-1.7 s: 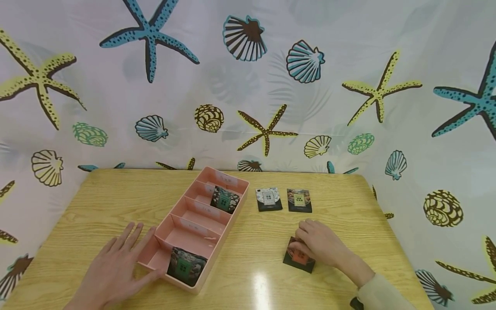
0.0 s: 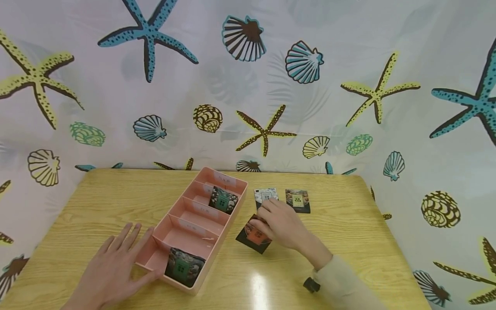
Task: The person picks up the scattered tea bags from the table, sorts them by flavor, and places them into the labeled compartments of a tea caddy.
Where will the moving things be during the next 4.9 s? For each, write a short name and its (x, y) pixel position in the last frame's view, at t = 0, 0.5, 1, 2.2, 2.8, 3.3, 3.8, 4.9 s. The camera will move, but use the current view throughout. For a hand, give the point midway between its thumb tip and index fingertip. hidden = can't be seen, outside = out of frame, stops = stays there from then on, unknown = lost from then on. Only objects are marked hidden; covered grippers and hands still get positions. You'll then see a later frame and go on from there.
red-labeled tea bag: (256, 234) (238, 228) (215, 228) (196, 239) (198, 242) (200, 239) stops
right hand: (242, 215) (226, 209) (207, 208) (185, 217) (185, 225) (191, 223) (204, 212) (238, 193)

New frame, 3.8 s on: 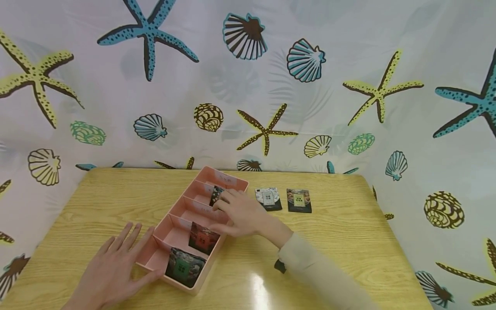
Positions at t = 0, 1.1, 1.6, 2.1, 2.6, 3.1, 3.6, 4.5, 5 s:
white-labeled tea bag: (268, 199) (268, 199) (265, 199) (267, 199) (268, 202) (268, 204) (269, 206) (272, 209) (272, 205)
right hand: (204, 212) (239, 193) (244, 191) (246, 191) (246, 192) (247, 194) (248, 193) (253, 192) (256, 188)

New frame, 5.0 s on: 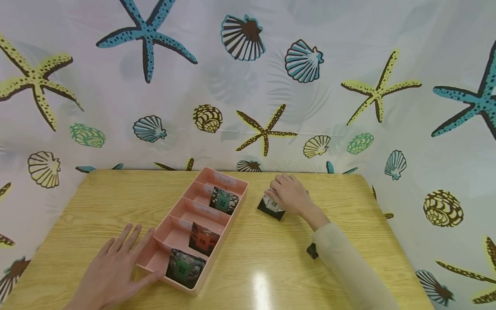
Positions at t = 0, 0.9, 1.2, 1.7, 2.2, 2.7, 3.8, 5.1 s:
white-labeled tea bag: (272, 205) (256, 199) (245, 199) (223, 201) (214, 207) (209, 220) (213, 219) (213, 219)
right hand: (255, 188) (243, 182) (233, 183) (215, 184) (205, 191) (199, 202) (211, 201) (255, 189)

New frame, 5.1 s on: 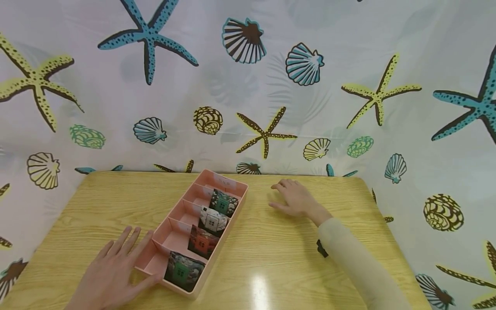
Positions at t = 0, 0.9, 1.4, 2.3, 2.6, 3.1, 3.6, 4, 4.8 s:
yellow-labeled tea bag: hidden (296, 203) (296, 204) (297, 207) (296, 207) (289, 207) (281, 201) (271, 196) (254, 184)
right hand: (255, 191) (273, 192) (275, 193) (276, 194) (276, 192) (271, 192) (265, 187) (257, 182) (243, 172)

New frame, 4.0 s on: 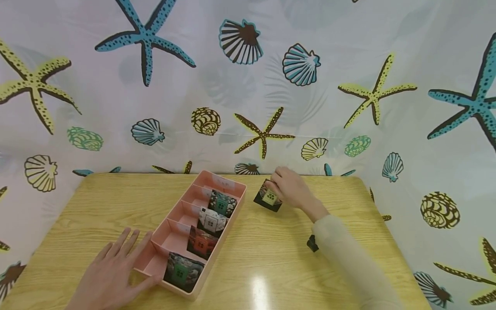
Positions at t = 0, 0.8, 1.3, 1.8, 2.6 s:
yellow-labeled tea bag: (270, 196) (252, 185) (239, 178) (231, 179) (229, 188)
right hand: (256, 182) (241, 172) (230, 167) (222, 167) (218, 179)

